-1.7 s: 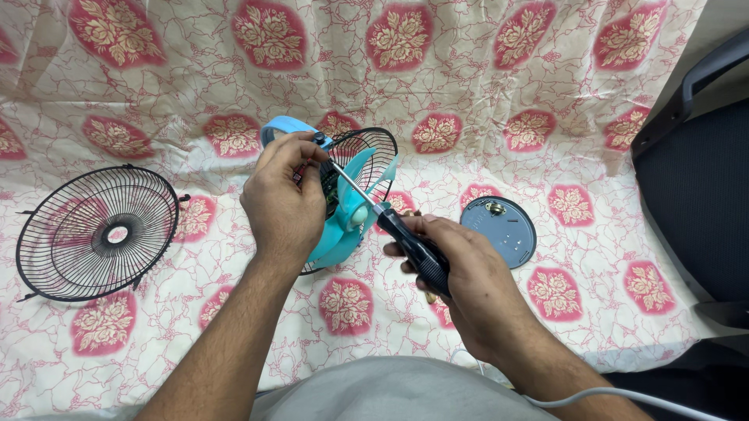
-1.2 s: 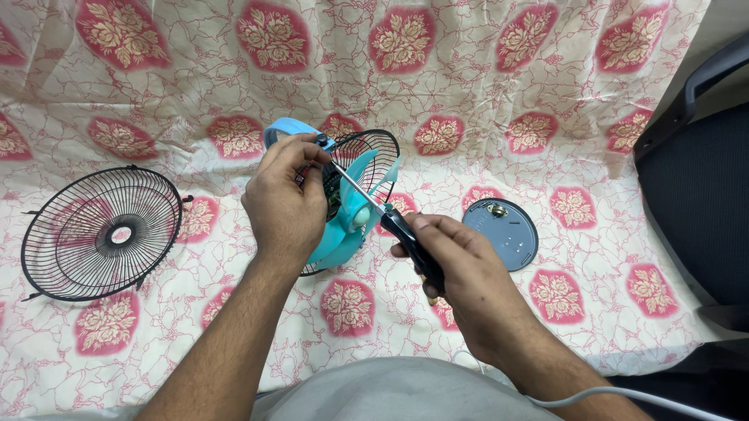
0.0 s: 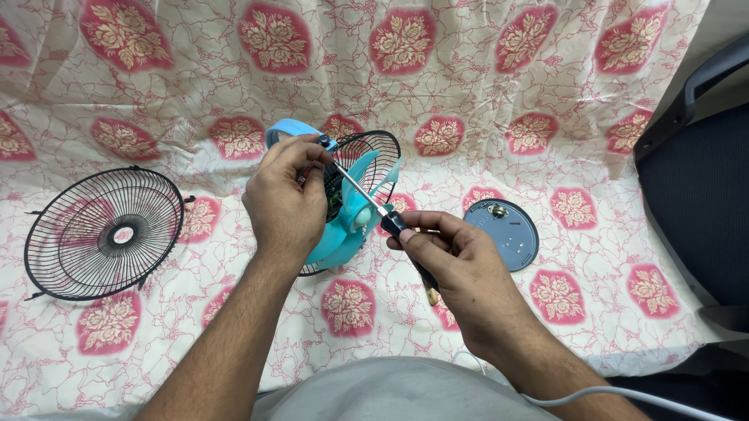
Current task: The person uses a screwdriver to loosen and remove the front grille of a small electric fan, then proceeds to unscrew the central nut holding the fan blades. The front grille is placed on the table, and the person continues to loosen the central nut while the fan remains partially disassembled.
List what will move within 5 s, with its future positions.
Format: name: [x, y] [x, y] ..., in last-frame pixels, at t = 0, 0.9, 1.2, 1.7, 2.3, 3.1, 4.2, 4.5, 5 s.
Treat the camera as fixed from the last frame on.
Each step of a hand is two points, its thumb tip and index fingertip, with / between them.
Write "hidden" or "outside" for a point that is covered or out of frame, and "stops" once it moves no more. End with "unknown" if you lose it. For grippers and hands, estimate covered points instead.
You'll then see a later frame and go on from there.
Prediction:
black-handled screwdriver: [391, 220] [393, 217] [395, 222] [400, 226] [408, 244] [493, 231] [471, 211] [414, 204] [394, 205]
left hand: [313, 169]/[323, 158] [339, 176]/[329, 161] [330, 166]/[333, 148] [325, 169]/[331, 155] [345, 189]/[342, 172] [472, 259]/[470, 247] [349, 169]/[336, 146] [305, 162]/[302, 134] [318, 164]/[317, 142]
right hand: [407, 237]/[399, 225] [400, 247]/[401, 219] [406, 247]/[400, 228] [414, 246]/[407, 228] [426, 263]/[417, 244] [476, 251]/[484, 236] [491, 233]/[480, 218] [443, 214]/[420, 209] [424, 213]/[403, 220]

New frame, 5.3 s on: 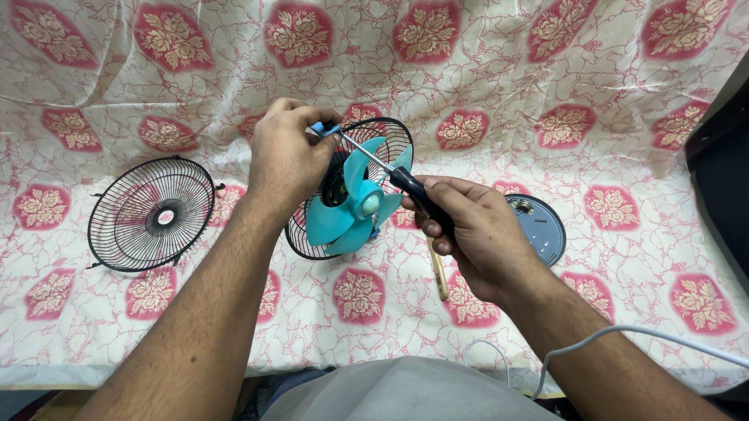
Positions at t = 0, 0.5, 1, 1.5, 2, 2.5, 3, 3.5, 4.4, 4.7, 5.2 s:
right hand: [429, 182]/[408, 193] [430, 180]/[411, 174] [433, 170]/[413, 177] [431, 170]/[418, 179] [428, 182]/[432, 173] [420, 187]/[418, 173] [434, 178]/[423, 174] [436, 177]/[426, 174] [422, 199]/[422, 180] [440, 186]/[420, 190] [427, 186]/[423, 176]

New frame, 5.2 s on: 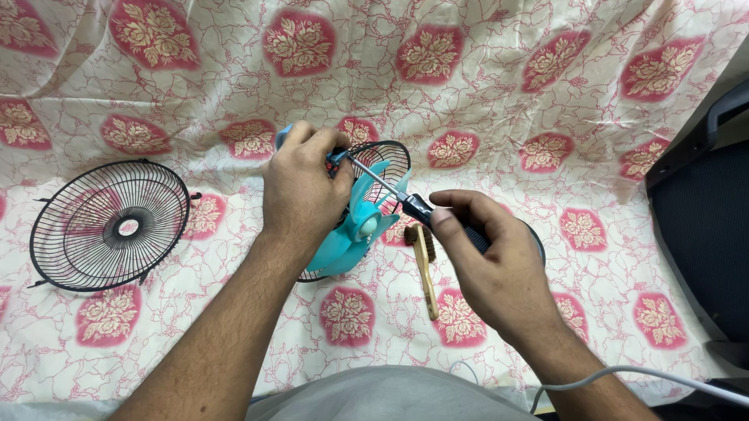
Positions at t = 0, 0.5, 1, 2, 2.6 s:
right hand: [441, 216]/[433, 203] [433, 229]/[430, 209] [459, 216]/[429, 217] [444, 219]/[430, 214] [453, 209]/[431, 210]

